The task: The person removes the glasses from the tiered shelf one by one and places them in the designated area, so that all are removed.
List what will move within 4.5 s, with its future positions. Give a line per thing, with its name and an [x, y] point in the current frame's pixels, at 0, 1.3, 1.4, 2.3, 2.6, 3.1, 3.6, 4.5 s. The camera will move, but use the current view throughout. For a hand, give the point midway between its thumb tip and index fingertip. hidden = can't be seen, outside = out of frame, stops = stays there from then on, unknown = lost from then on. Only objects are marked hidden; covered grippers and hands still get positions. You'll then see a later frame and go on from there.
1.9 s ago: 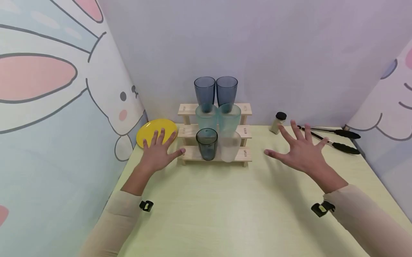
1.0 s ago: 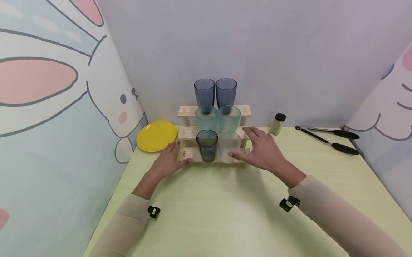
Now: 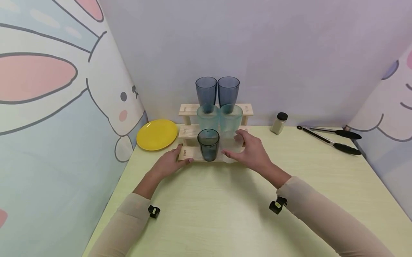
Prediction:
frosted clear glass: [231, 146] [270, 141] [273, 141] [278, 143] stops
right hand: [230, 143] [272, 135] [274, 136] [279, 136] [280, 135] [277, 125] [241, 138] [212, 144]

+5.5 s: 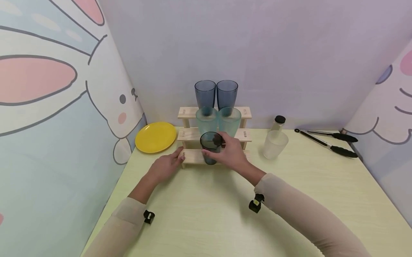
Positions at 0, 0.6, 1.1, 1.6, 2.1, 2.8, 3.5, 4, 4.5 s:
dark smoky gray glass: [211, 147] [232, 148] [254, 149] [275, 152] [296, 152] [298, 144] stops
right hand: [208, 143] [230, 146] [253, 144] [275, 147] [299, 147] [299, 138] [299, 139] [298, 132] [287, 117]

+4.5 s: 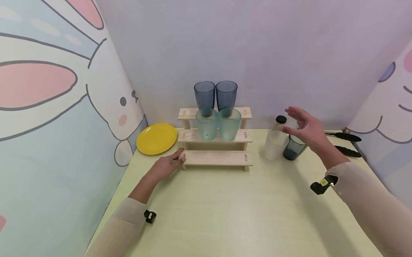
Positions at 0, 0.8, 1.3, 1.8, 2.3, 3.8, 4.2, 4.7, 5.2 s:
frosted teal glass: [229, 124] [229, 124] [229, 124] [229, 125] [230, 125] [264, 116] [276, 117] [292, 118] [303, 119]
right hand: [287, 117] [240, 118] [230, 118] [227, 116] [227, 115] [262, 107] [276, 108] [293, 109] [306, 108]

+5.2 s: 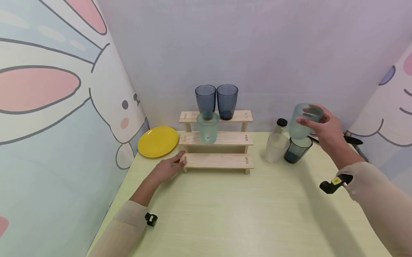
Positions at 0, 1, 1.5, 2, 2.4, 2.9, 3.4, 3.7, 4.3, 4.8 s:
frosted teal glass: [304, 121] [328, 123] [328, 129] [325, 139] [322, 147] [319, 151] stops
right hand: [306, 111] [330, 112] [329, 120] [326, 132] [323, 140] [321, 145] [321, 144] [323, 142] [332, 127] [321, 118]

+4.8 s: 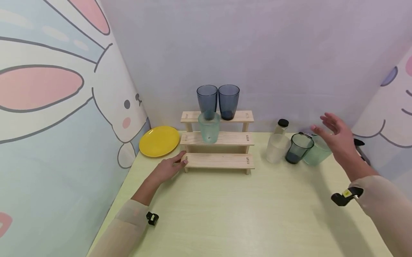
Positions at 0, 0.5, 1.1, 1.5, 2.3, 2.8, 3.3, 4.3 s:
frosted teal glass: [209, 128] [209, 128] [209, 128] [209, 128] [209, 128] [210, 127] [210, 128] [227, 130]
right hand: [322, 119] [283, 117] [244, 125] [228, 128] [210, 123] [207, 120] [206, 118] [223, 123]

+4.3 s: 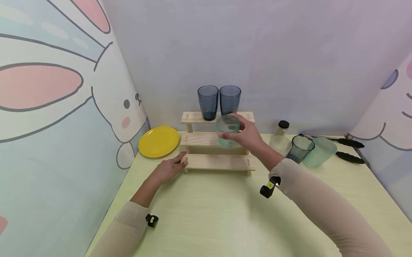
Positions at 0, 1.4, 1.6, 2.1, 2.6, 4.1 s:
frosted teal glass: [228, 131] [265, 141] [269, 144] [276, 154] [283, 163] [284, 167]
right hand: [224, 124] [263, 134] [268, 138] [276, 149] [284, 158] [286, 163]

